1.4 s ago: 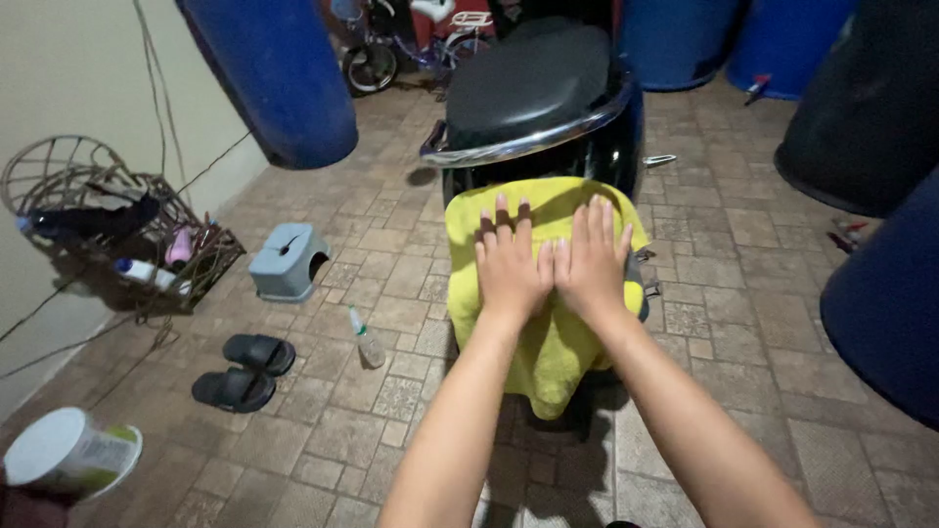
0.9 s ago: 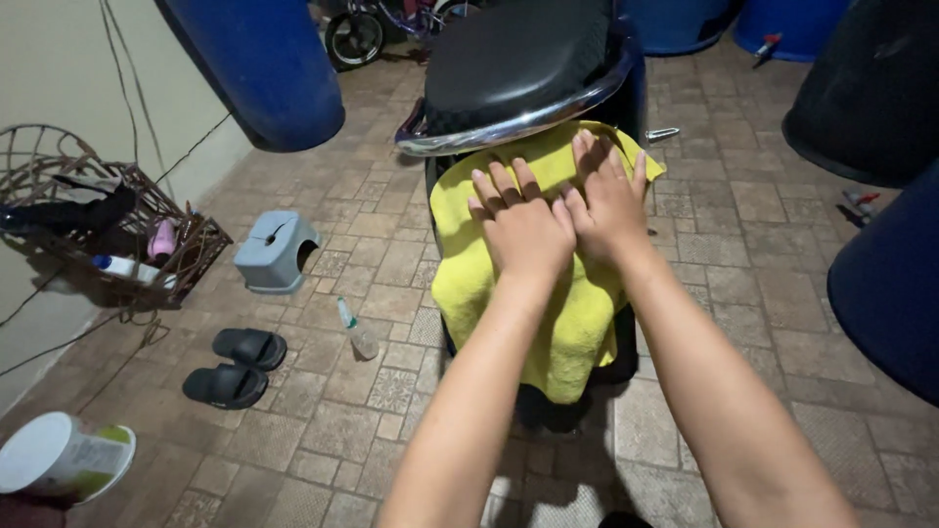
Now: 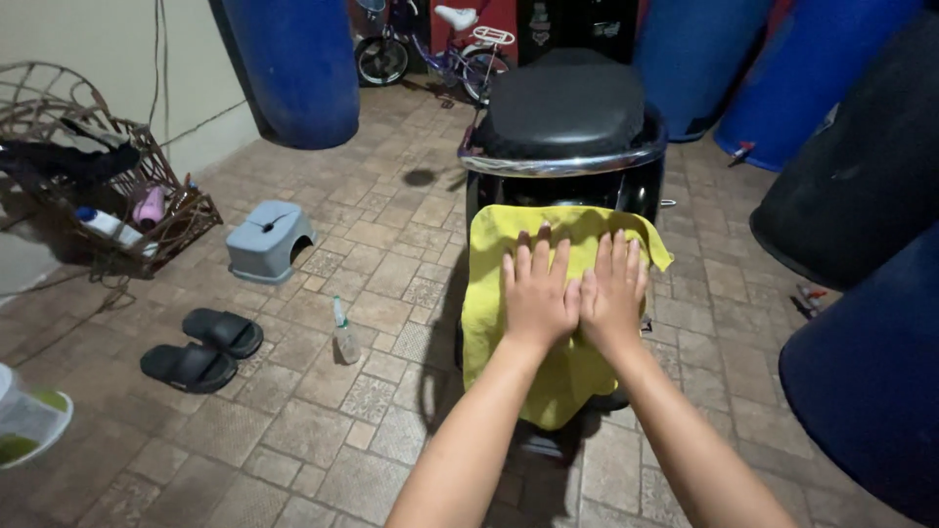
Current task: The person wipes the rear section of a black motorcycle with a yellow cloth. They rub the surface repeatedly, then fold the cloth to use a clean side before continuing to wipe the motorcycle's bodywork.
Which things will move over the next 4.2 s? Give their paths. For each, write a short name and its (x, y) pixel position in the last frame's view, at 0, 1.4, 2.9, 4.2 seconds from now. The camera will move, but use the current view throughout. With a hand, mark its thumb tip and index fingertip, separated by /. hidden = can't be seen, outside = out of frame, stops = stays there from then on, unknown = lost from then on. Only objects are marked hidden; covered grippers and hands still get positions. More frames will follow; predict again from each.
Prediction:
yellow cloth: (558, 305) (550, 313) (566, 324) (560, 312)
left hand: (575, 280)/(564, 241) (570, 291)/(559, 250) (576, 312)/(576, 268) (602, 288)/(604, 249)
right hand: (587, 274)/(604, 237) (577, 284)/(596, 250) (585, 293)/(594, 255) (603, 269)/(622, 234)

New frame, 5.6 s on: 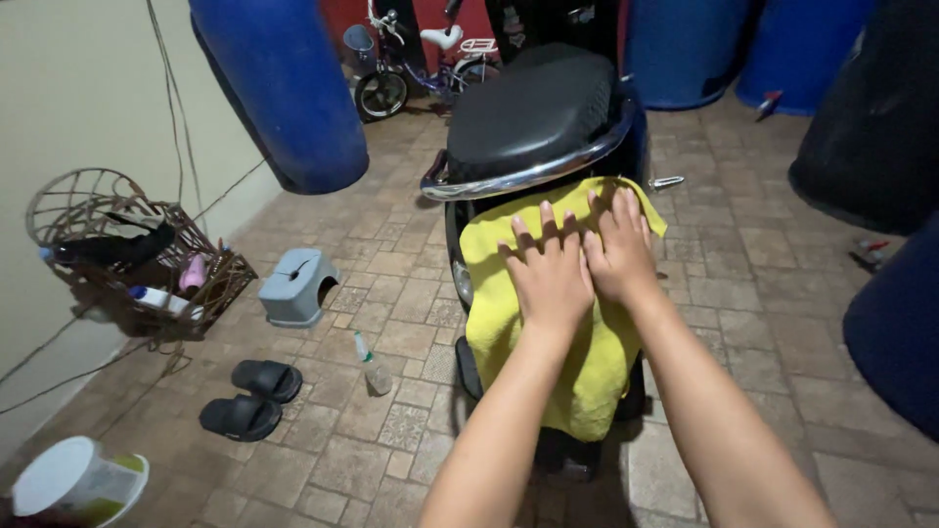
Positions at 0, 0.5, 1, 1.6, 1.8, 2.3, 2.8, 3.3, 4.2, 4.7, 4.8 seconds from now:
yellow cloth: (558, 298) (561, 313) (555, 295) (560, 311) (556, 323) (548, 310) (548, 295) (547, 316) (543, 300) (550, 308) (551, 316)
left hand: (584, 253)/(570, 215) (557, 278)/(541, 237) (565, 241)/(532, 204) (586, 272)/(579, 231) (567, 300)/(558, 253) (532, 257)/(517, 214) (560, 240)/(531, 201) (569, 276)/(558, 239) (553, 246)/(522, 208) (570, 267)/(556, 228) (565, 284)/(556, 241)
right hand: (587, 238)/(591, 197) (567, 266)/(584, 226) (566, 226)/(573, 183) (594, 244)/(605, 205) (578, 274)/(591, 233) (536, 243)/(547, 201) (562, 225)/(568, 186) (576, 265)/(588, 228) (550, 235)/(553, 193) (572, 253)/(580, 224) (573, 267)/(582, 231)

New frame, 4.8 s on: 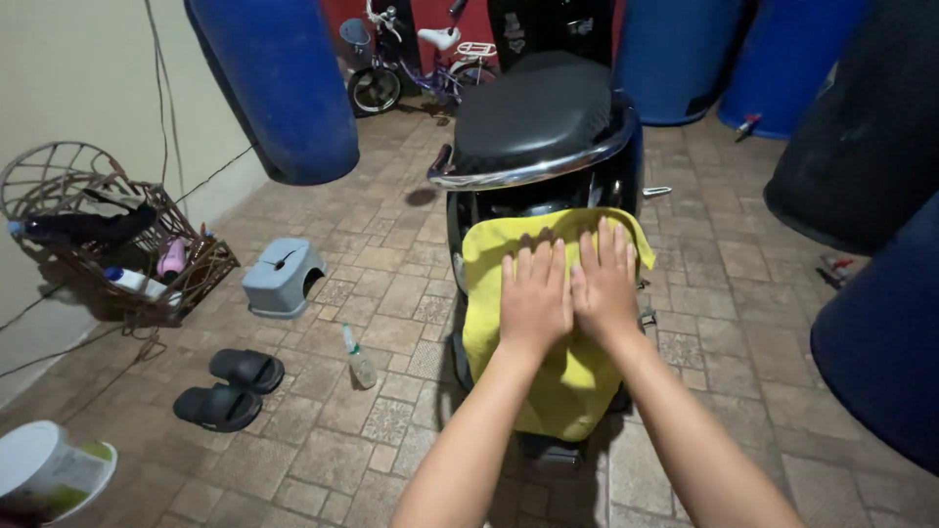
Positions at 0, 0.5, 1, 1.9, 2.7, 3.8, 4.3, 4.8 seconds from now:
yellow cloth: (552, 314) (549, 306) (545, 294) (549, 315) (553, 308) (559, 302) (557, 305) (557, 311)
left hand: (567, 284)/(560, 242) (545, 259)/(528, 217) (584, 252)/(564, 215) (547, 282)/(540, 246) (590, 273)/(584, 234) (547, 260)/(539, 212) (576, 271)/(568, 226) (557, 299)/(556, 250)
right hand: (574, 269)/(583, 234) (545, 248)/(549, 207) (581, 238)/(580, 198) (552, 263)/(566, 232) (589, 249)/(597, 216) (550, 247)/(562, 200) (584, 246)/(596, 209) (566, 277)/(584, 235)

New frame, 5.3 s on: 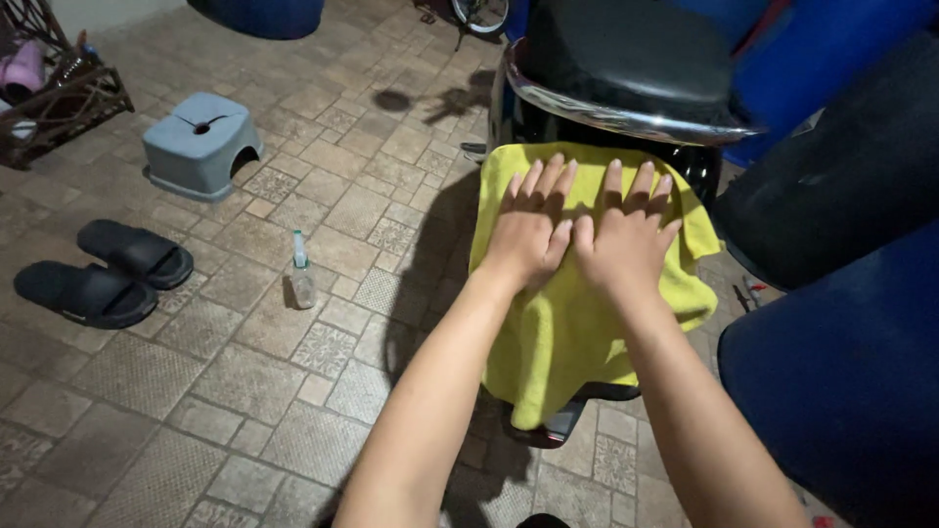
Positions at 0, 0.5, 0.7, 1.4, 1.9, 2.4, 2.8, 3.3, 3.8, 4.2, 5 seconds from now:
yellow cloth: (587, 271) (581, 254) (575, 263) (575, 271) (569, 269) (575, 296) (585, 295) (585, 286) (574, 293) (568, 284) (574, 311)
left hand: (571, 226)/(573, 166) (558, 199)/(553, 153) (551, 210)/(548, 155) (541, 216)/(544, 166) (541, 207)/(533, 165) (569, 266)/(563, 214) (619, 261)/(626, 211) (645, 257)/(643, 198) (596, 255)/(592, 210) (602, 240)/(594, 186) (605, 291)/(623, 244)
right hand: (583, 219)/(618, 163) (563, 205)/(599, 156) (563, 219)/(589, 167) (549, 243)/(570, 196) (551, 228)/(577, 176) (573, 290)/(607, 237) (609, 278)/(643, 235) (641, 248)/(668, 212) (593, 254)/(630, 217) (606, 225)/(633, 188) (606, 267)/(645, 236)

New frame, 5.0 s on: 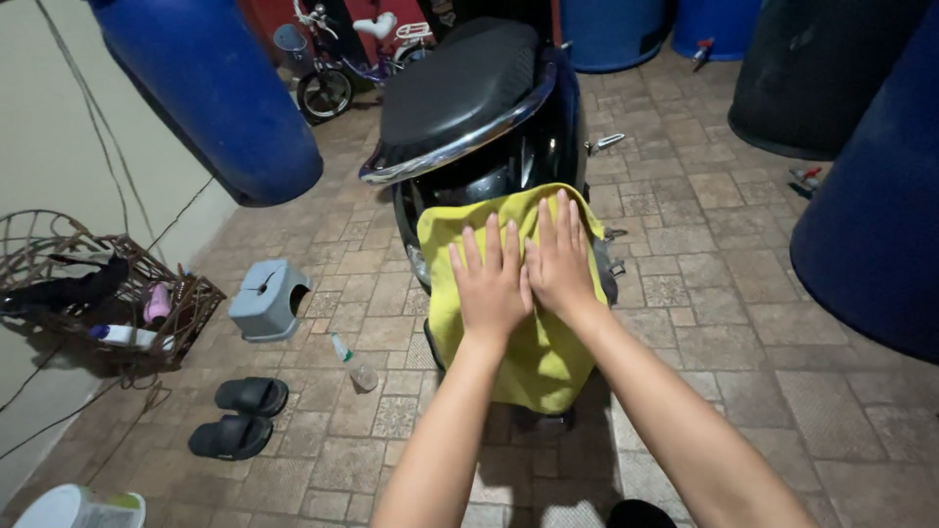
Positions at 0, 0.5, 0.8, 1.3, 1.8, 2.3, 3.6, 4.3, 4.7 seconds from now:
yellow cloth: (514, 293) (500, 281) (505, 269) (514, 283) (515, 286) (509, 279) (515, 266) (512, 301) (514, 280)
left hand: (526, 265)/(514, 223) (486, 237)/(461, 201) (515, 220)/(485, 180) (530, 250)/(521, 207) (515, 249)/(495, 209) (530, 245)/(524, 202) (533, 226)/(515, 182) (506, 280)/(494, 235) (488, 240)/(470, 198)
right hand: (527, 243)/(543, 202) (486, 221)/(497, 177) (513, 204)/(517, 157) (535, 226)/(550, 182) (513, 227)/(535, 190) (539, 208)/(549, 169) (533, 208)/(535, 162) (510, 261)/(513, 213) (487, 224)/(493, 177)

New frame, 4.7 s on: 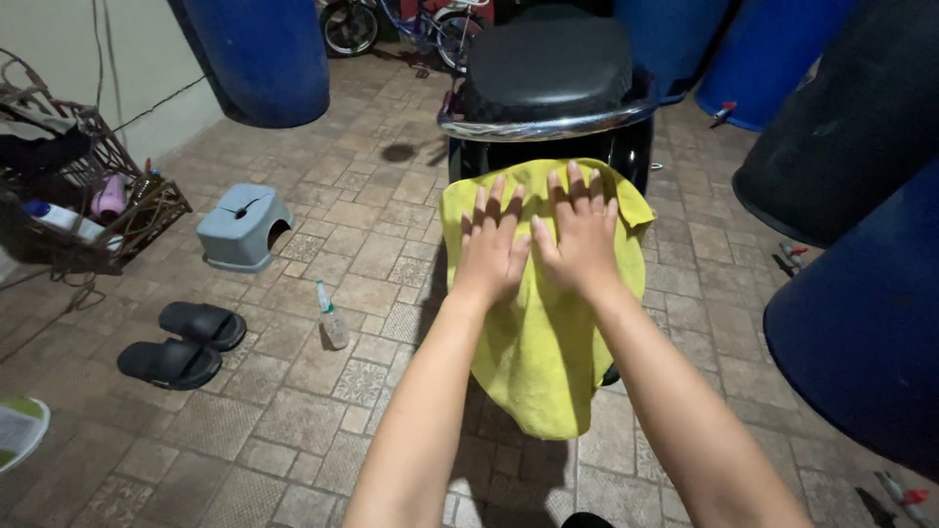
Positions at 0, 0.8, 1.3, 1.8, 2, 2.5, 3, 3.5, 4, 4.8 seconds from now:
yellow cloth: (544, 285) (548, 283) (538, 275) (542, 250) (539, 242) (535, 268) (542, 281) (536, 258) (533, 279) (529, 262)
left hand: (531, 238)/(523, 191) (558, 252)/(556, 206) (535, 251)/(531, 207) (511, 210)/(498, 166) (503, 196)/(495, 163) (507, 228)/(487, 183) (536, 243)/(526, 196) (570, 206)/(548, 156) (557, 243)/(555, 189) (570, 208)/(558, 169)
right hand: (532, 222)/(549, 177) (564, 232)/(583, 194) (540, 234)/(555, 200) (510, 209)/(528, 164) (500, 198)/(522, 159) (513, 220)/(518, 179) (546, 239)/(558, 195) (570, 200)/(582, 156) (565, 220)/(579, 185) (565, 200)/(581, 164)

